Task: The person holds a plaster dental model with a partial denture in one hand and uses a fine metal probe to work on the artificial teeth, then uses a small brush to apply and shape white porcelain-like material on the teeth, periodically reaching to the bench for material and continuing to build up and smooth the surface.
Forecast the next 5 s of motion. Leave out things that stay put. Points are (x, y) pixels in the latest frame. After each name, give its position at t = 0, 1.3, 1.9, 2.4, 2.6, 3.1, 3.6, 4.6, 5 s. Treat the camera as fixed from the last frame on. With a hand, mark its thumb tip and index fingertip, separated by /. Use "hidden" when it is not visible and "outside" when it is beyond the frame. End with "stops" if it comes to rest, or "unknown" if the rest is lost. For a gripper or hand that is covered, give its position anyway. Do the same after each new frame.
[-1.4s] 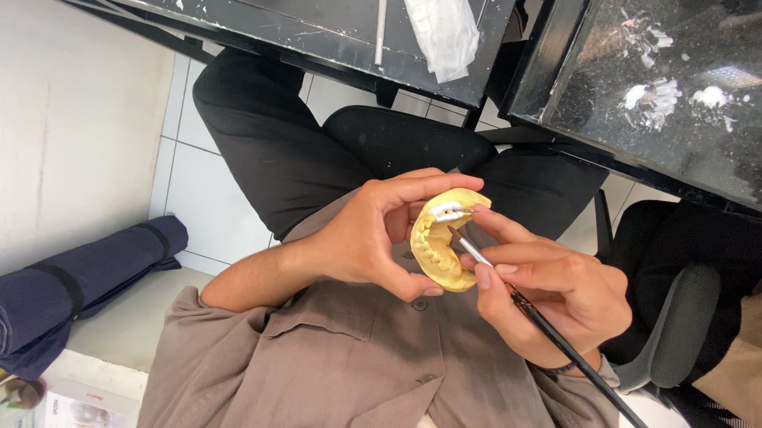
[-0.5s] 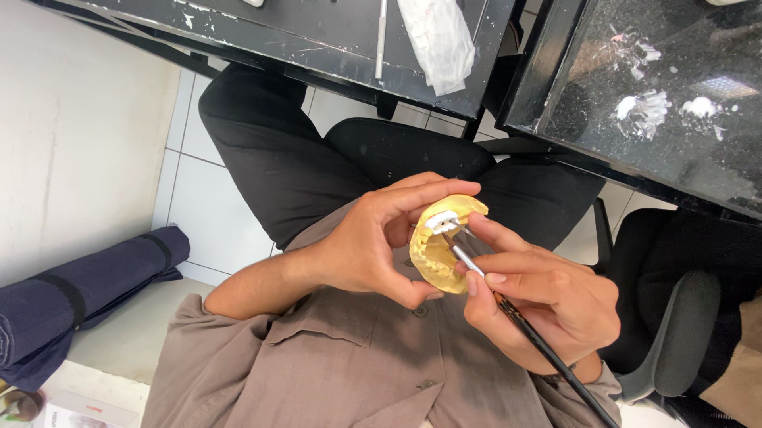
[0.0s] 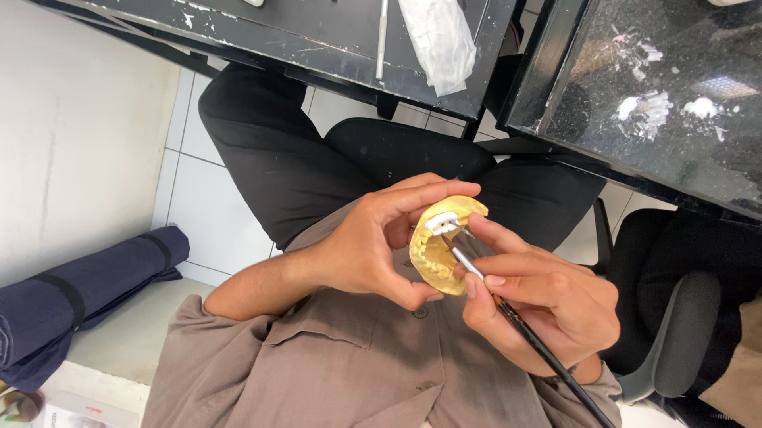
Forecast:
yellow plaster dental model: (442, 245) (441, 245) (441, 247) (441, 249) (441, 248) (441, 249) (442, 249) (364, 193) (355, 156)
black-handled fine brush: (535, 341) (530, 339) (532, 340) (534, 339) (532, 338) (532, 334) (535, 336) outside outside
left hand: (436, 298)/(474, 193) (436, 298)/(473, 194) (437, 299)/(475, 196) (433, 301)/(473, 199) (433, 299)/(473, 198) (432, 300)/(472, 198) (432, 299)/(474, 199) (350, 227)/(394, 170) (341, 186)/(384, 134)
right hand: (469, 272)/(493, 274) (465, 274)/(485, 272) (468, 273)/(487, 271) (471, 274)/(490, 276) (467, 271)/(486, 269) (470, 270)/(489, 269) (467, 268)/(485, 268) outside outside

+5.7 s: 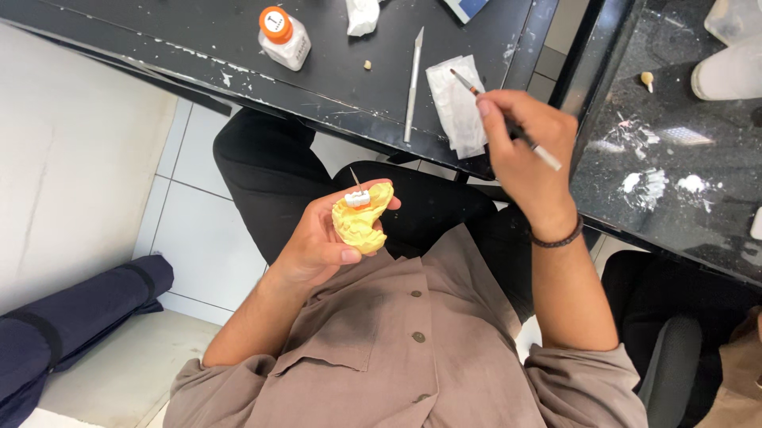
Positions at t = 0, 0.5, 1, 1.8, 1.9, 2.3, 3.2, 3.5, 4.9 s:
yellow plaster dental model: (361, 218) (363, 218) (368, 224) (437, 282) (442, 285) (450, 290) (453, 291) (453, 292) (389, 234)
black-handled fine brush: (506, 119) (532, 106) (514, 144) (568, 357) (569, 364) (571, 378) (571, 378) (570, 380) hidden
left hand: (357, 255)/(386, 185) (357, 255)/(386, 185) (364, 261)/(394, 190) (442, 334)/(461, 231) (447, 336)/(466, 233) (454, 334)/(476, 238) (454, 335)/(480, 240) (456, 335)/(481, 240) (389, 276)/(409, 204)
right hand: (485, 100)/(487, 94) (501, 83)/(497, 79) (494, 128)/(493, 124) (488, 306)/(504, 303) (487, 313)/(506, 310) (493, 319)/(515, 324) (493, 322)/(514, 322) (490, 321)/(512, 320) outside

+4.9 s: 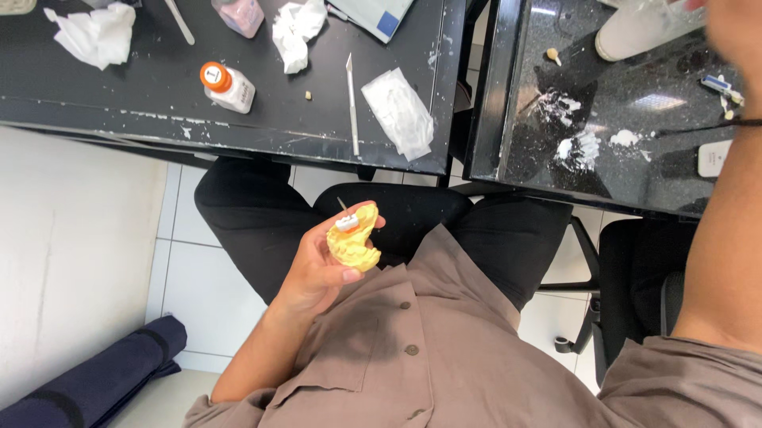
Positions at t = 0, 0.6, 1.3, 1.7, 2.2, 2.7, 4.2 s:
yellow plaster dental model: (352, 237) (332, 220) (303, 235) (313, 242) (328, 244) (325, 240) (410, 287)
black-handled fine brush: hidden hidden (405, 151) (443, 175) (440, 199) (440, 162) (528, 337)
left hand: (357, 274)/(369, 206) (337, 254)/(348, 189) (310, 267)/(318, 200) (320, 276)/(330, 205) (334, 278)/(344, 206) (333, 275)/(341, 205) (422, 334)/(425, 238)
right hand: (660, 25)/(665, 18) (590, 52)/(596, 45) (395, 145)/(395, 134) (428, 167)/(428, 158) (425, 181)/(423, 177) (421, 145)/(424, 138) (453, 296)/(474, 296)

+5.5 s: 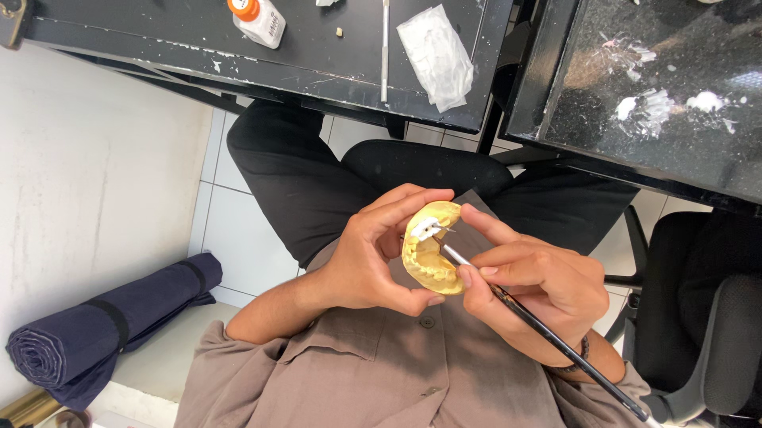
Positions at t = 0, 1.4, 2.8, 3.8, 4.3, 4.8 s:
black-handled fine brush: (537, 326) (576, 321) (508, 259) (581, 303) (571, 302) (570, 302)
left hand: (438, 297)/(454, 194) (422, 299)/(446, 198) (424, 311)/(455, 212) (424, 269)/(454, 216) (421, 278)/(456, 226) (421, 280)/(461, 229)
right hand: (466, 265)/(488, 273) (511, 274)/(524, 263) (449, 247)/(466, 209) (488, 265)/(510, 267) (475, 263)/(486, 258) (475, 266)/(481, 253)

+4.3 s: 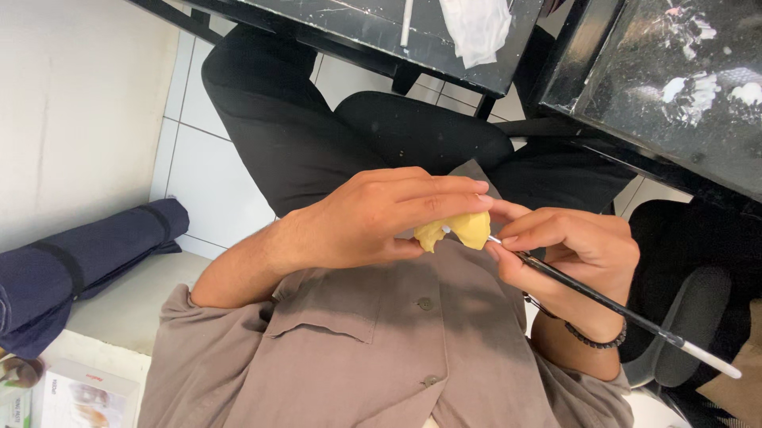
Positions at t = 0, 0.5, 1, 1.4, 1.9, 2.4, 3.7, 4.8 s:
left hand: (427, 253)/(481, 204) (427, 255)/(486, 207) (429, 256)/(484, 211) (428, 258)/(485, 213) (430, 260)/(484, 208) (430, 260)/(483, 206) (432, 260)/(484, 214) (431, 261)/(482, 220)

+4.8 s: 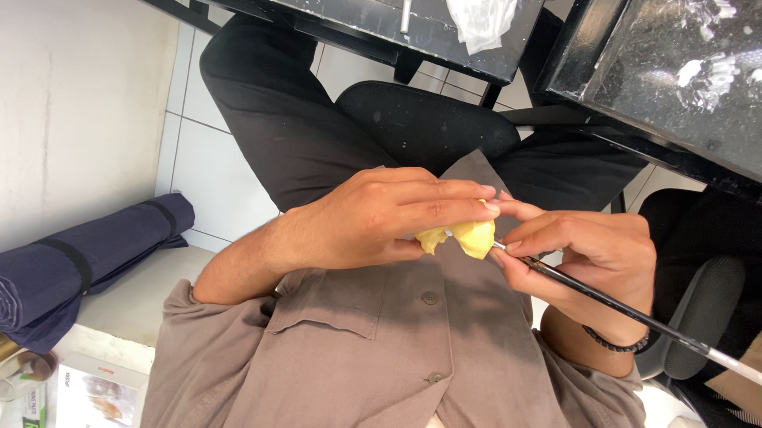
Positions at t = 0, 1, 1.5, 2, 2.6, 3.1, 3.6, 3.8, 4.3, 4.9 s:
yellow plaster dental model: (460, 234) outside outside outside outside outside (319, 127) (280, 129) (268, 116) (398, 162)
black-handled fine brush: (607, 301) hidden hidden (483, 17) (508, 54) (706, 155) (478, 59) outside outside outside
silver scalpel knife: (406, 14) (406, 14) (406, 14) (406, 14) (406, 14) (406, 14) (406, 14) (406, 14) outside (731, 148)
left hand: (435, 254)/(489, 211) (377, 61)/outside outside outside outside (436, 51)/outside (351, 166)/(295, 81) (319, 173)/(254, 86) (309, 162)/(240, 74) (399, 237)/(397, 104)

